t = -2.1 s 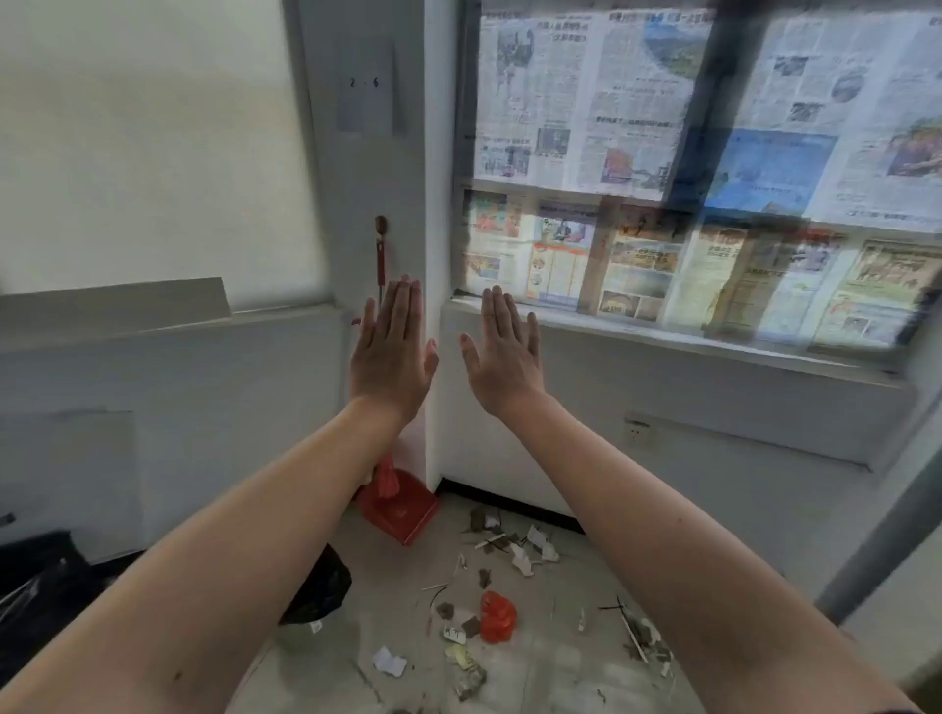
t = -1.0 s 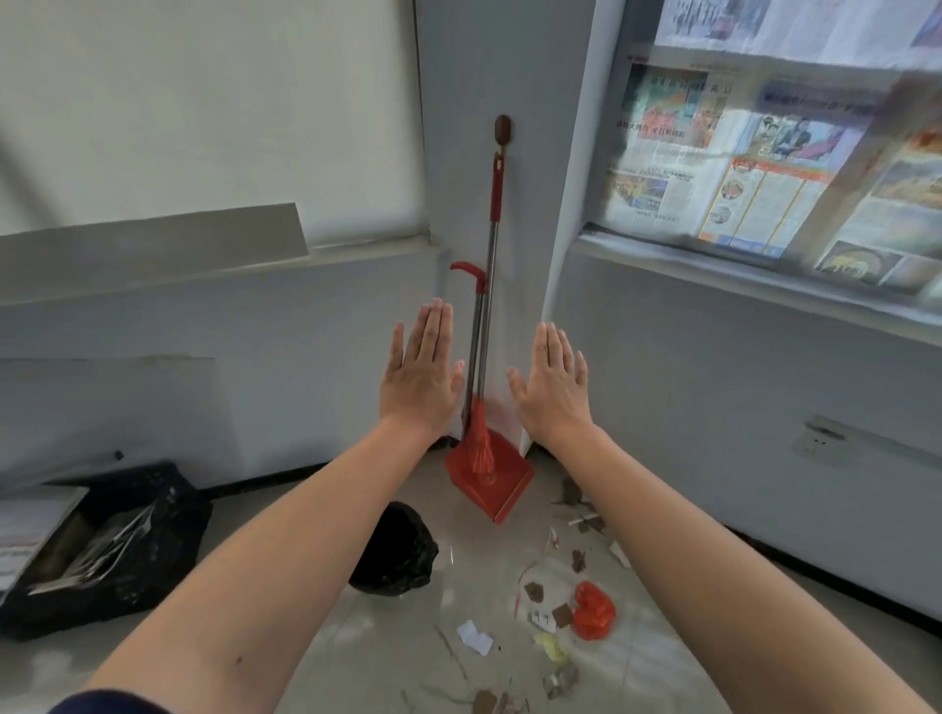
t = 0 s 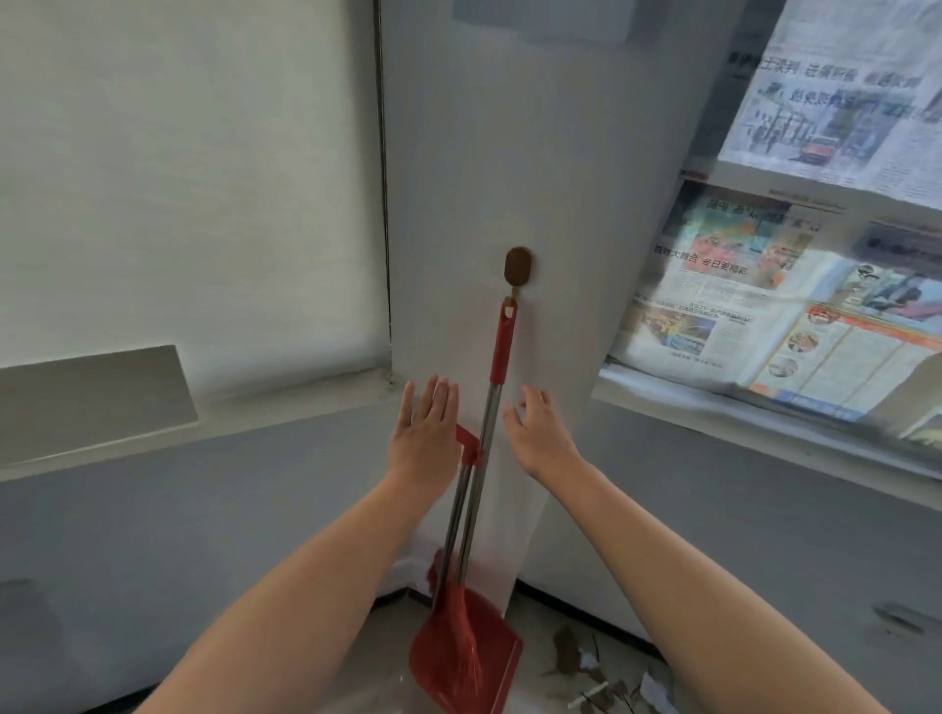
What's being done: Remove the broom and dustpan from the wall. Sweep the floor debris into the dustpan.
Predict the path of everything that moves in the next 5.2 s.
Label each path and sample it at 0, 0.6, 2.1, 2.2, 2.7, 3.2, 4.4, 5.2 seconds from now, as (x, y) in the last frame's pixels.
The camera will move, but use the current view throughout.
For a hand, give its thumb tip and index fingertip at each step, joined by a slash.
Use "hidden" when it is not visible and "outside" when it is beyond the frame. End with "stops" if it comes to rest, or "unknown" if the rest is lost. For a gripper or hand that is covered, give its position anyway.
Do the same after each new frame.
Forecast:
red broom with metal pole: (480, 478) (479, 473) outside outside outside outside outside outside
red long-handled dustpan: (465, 651) (449, 573) outside outside outside outside outside outside
left hand: (451, 431)/(448, 378) (456, 452)/(467, 419) outside outside outside outside outside outside
right hand: (503, 404)/(516, 393) (484, 390)/(485, 393) outside outside outside outside outside outside

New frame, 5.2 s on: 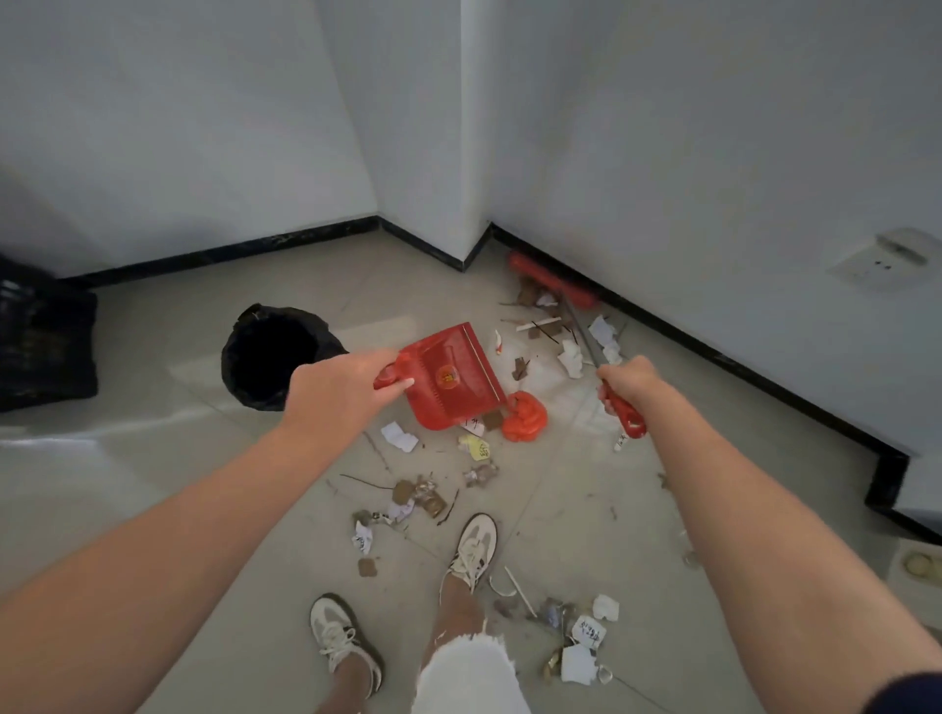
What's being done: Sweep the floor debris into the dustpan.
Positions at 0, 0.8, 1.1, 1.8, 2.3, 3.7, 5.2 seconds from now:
red broom with metal pole: (580, 331) (493, 545) (546, 509) (650, 403) (570, 604) (664, 547) (531, 479)
red long-handled dustpan: (449, 377) (303, 474) (277, 502) (494, 375) (440, 399) (588, 452) (360, 449)
crumpled orange-red plastic bag: (524, 417) (502, 509) (498, 659) stops
pile of paper scraps and twigs: (468, 449) (420, 501) (440, 490) (440, 490) (439, 488) (436, 504) (436, 504)
left hand: (408, 372)/(394, 365) (269, 489)/(265, 478) (240, 484)/(235, 473) (418, 382)/(410, 361) (385, 370)/(372, 354) (513, 428)/(485, 397) (282, 427)/(257, 424)
right hand: (605, 380)/(601, 385) (555, 643)/(540, 615) (593, 618)/(583, 584) (664, 461)/(655, 455) outside/(608, 667) (649, 616)/(646, 579) (534, 560)/(536, 519)

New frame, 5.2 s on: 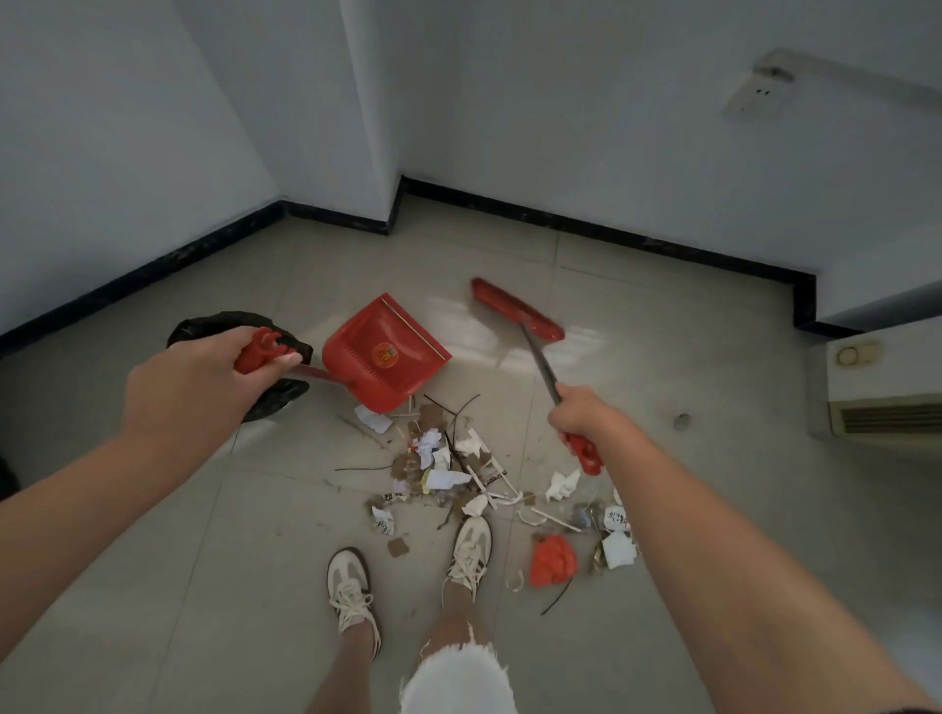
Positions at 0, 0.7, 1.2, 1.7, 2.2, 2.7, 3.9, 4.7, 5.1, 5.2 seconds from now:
red broom with metal pole: (540, 362) (536, 553) (743, 589) (799, 519) (596, 560) (648, 640) (466, 631) outside (397, 631) (394, 644)
red long-handled dustpan: (384, 353) (312, 381) (489, 440) (609, 455) (520, 399) (506, 410) (466, 381) (509, 445) (468, 433) (455, 421)
crumpled orange-red plastic bag: (552, 561) (552, 561) (552, 561) (552, 561) (552, 561) (552, 561) (451, 585) (435, 619) (392, 578) (386, 566)
pile of paper scraps and twigs: (437, 465) (437, 465) (437, 465) (437, 465) (437, 465) (437, 465) (420, 507) (418, 553) (394, 520) (377, 510)
left hand: (297, 349)/(265, 361) (223, 344)/(171, 363) (413, 394)/(358, 398) (540, 425)/(496, 404) (453, 370)/(428, 353) (466, 358)/(442, 342) (429, 335)/(418, 313) (455, 365)/(436, 340) (440, 327)/(400, 327) (430, 310)/(393, 312)
right hand: (570, 427)/(557, 399) (617, 690)/(571, 608) outside/(761, 655) (802, 592)/(789, 574) (563, 676)/(567, 618) outside/(635, 704) outside/(431, 680) outside (317, 713)/(350, 672) outside/(366, 701)

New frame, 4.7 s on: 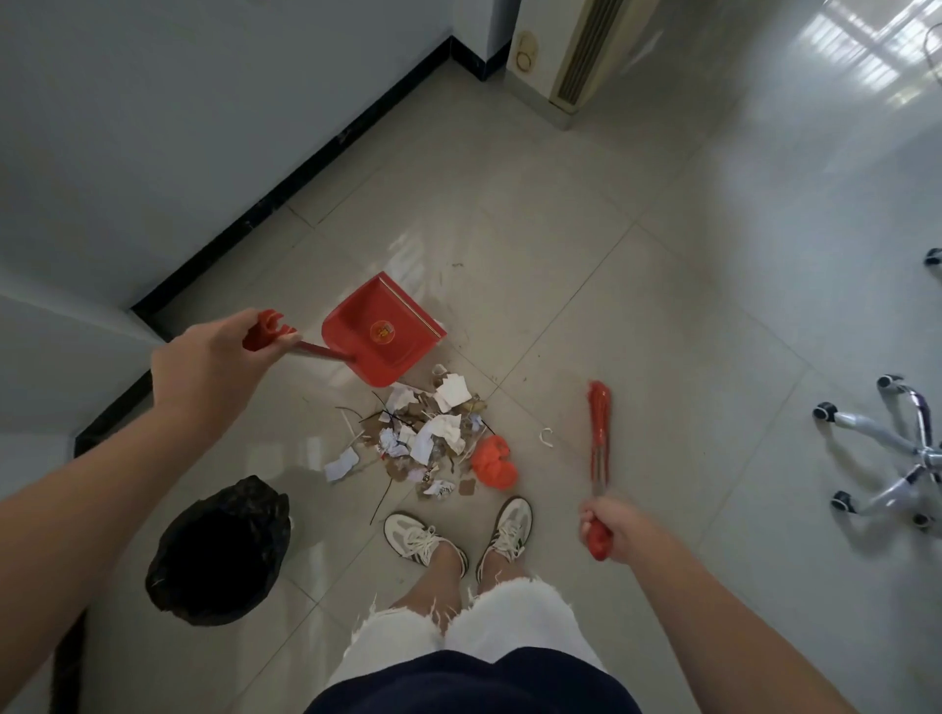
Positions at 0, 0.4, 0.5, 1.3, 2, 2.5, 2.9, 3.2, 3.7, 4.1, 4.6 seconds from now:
red broom with metal pole: (599, 464) (476, 488) (480, 492) (477, 279) (500, 418) (440, 451) (305, 483) (367, 476) (448, 486) (467, 604) (521, 505)
red long-handled dustpan: (383, 331) (356, 355) (340, 360) (304, 371) (378, 601) outside outside outside outside outside outside
crumpled orange-red plastic bag: (493, 462) (445, 477) (434, 477) (463, 475) stops
pile of paper scraps and twigs: (419, 437) (389, 444) (370, 451) (381, 434) (432, 475) (415, 503) (415, 503) (410, 480) (454, 470) (454, 470) (488, 483)
left hand: (293, 333)/(267, 338) (256, 327)/(239, 360) (237, 327)/(221, 358) (210, 427)/(206, 472) outside outside outside outside outside outside outside
right hand: (591, 526)/(594, 515) (489, 565)/(483, 534) (513, 565)/(505, 530) (524, 308)/(502, 296) (562, 424)/(527, 420) (509, 434)/(461, 429) (360, 445)/(353, 455) (420, 428)/(426, 434) (503, 404)/(469, 435) (492, 537)/(481, 537) (543, 428)/(517, 444)

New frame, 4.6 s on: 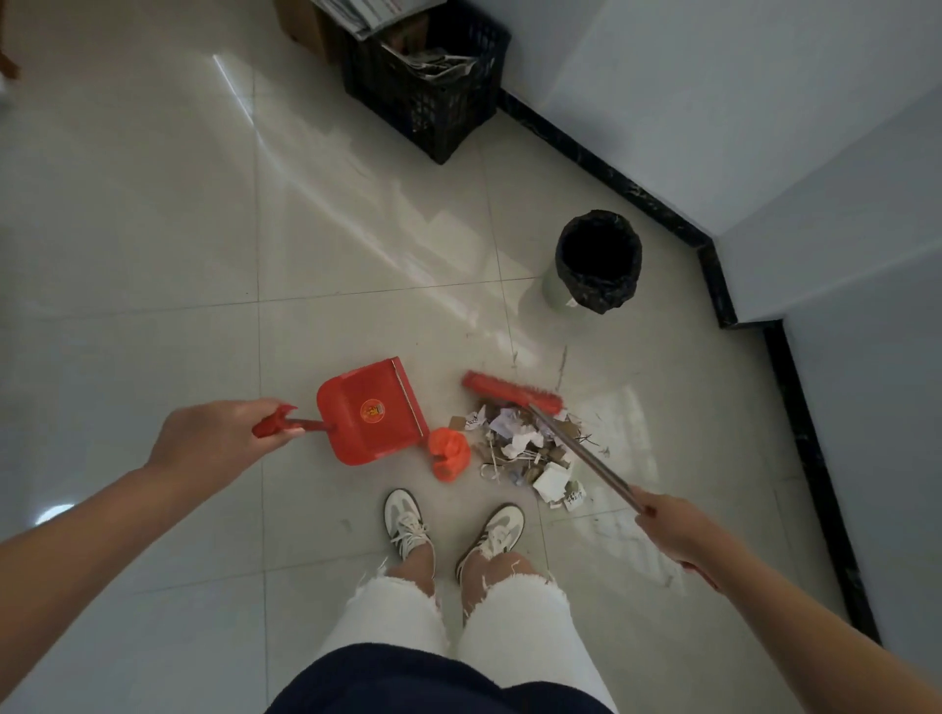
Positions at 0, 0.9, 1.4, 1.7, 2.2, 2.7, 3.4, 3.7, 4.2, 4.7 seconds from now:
red broom with metal pole: (578, 449) (669, 503) (592, 489) (583, 485) (548, 474) (548, 484) (610, 567) (529, 516) (496, 493) (586, 537)
red long-handled dustpan: (372, 411) (434, 425) (460, 417) (463, 424) (491, 429) (475, 426) (448, 412) (450, 412) (440, 406) (431, 412)
crumpled orange-red plastic bag: (447, 452) (447, 452) (461, 455) (462, 455) (456, 445) (438, 450) (407, 429) stops
pile of paper scraps and twigs: (530, 446) (564, 444) (546, 435) (539, 435) (520, 439) (479, 424) (455, 413) (458, 414) (447, 411) (447, 417)
left hand: (296, 432)/(281, 416) (424, 437)/(397, 423) (486, 418)/(467, 397) (498, 400)/(474, 382) (526, 406)/(505, 384) (397, 405)/(396, 391) (383, 373)/(392, 365) (400, 379)/(407, 371) (396, 370)/(402, 361) (373, 370)/(382, 357)
right hand: (647, 514)/(630, 484) (673, 565)/(668, 565) (591, 554)/(584, 548) (584, 550)/(572, 541) (557, 552)/(537, 536) (584, 571)/(562, 541) (615, 635)/(618, 627) (516, 579)/(511, 568) (510, 569)/(500, 541) (611, 642)/(614, 598)

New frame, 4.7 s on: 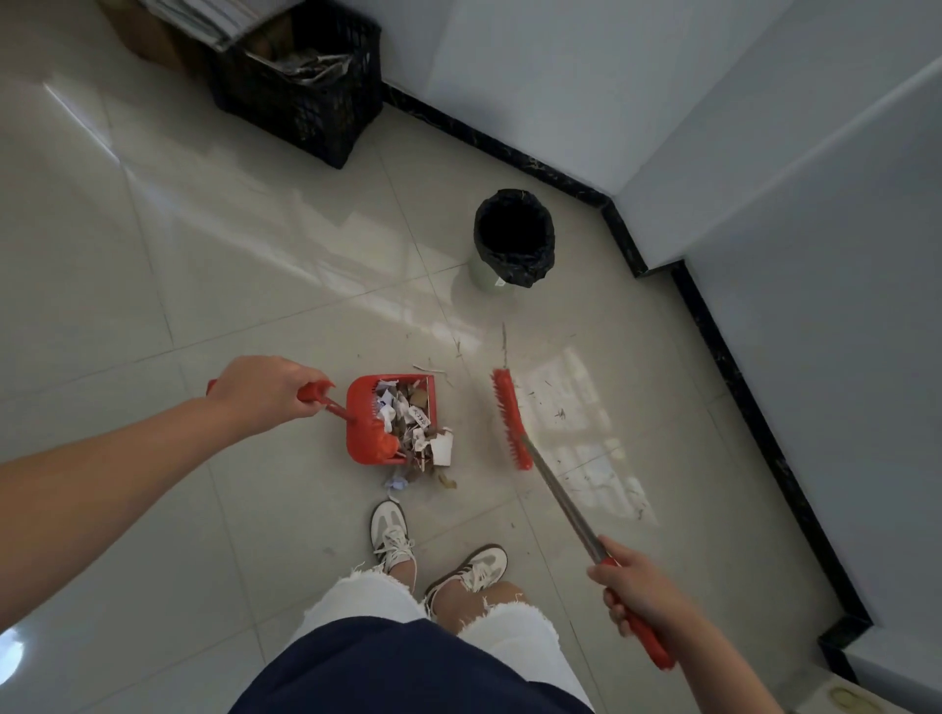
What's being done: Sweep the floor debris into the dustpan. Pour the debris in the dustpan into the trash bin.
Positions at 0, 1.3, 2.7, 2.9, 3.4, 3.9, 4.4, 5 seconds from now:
red broom with metal pole: (559, 496) (722, 403) (705, 375) (707, 371) (699, 366) (700, 366) (698, 367) (694, 376)
red long-handled dustpan: (391, 420) (713, 226) (628, 195) (610, 200) (616, 197) (622, 195) (628, 182) (634, 134)
crumpled orange-red plastic bag: (375, 442) (707, 245) (619, 181) (597, 183) (569, 210) (550, 266) stops
pile of paper scraps and twigs: (408, 421) (681, 216) (603, 207) (585, 210) (596, 204) (598, 210) (603, 208) (613, 223)
left hand: (324, 394)/(329, 378) (536, 223)/(517, 256) (500, 343)/(517, 368) (498, 348)/(517, 373) (508, 351)/(524, 379) (529, 346)/(552, 366) (553, 358)/(574, 365) (562, 374)/(573, 382)
right hand: (600, 580)/(595, 542) (750, 438)/(761, 435) (760, 400)/(755, 391) (760, 397)/(750, 389) (750, 392)/(738, 386) (757, 396)/(742, 389) (756, 401)/(736, 395) (754, 407)/(733, 399)

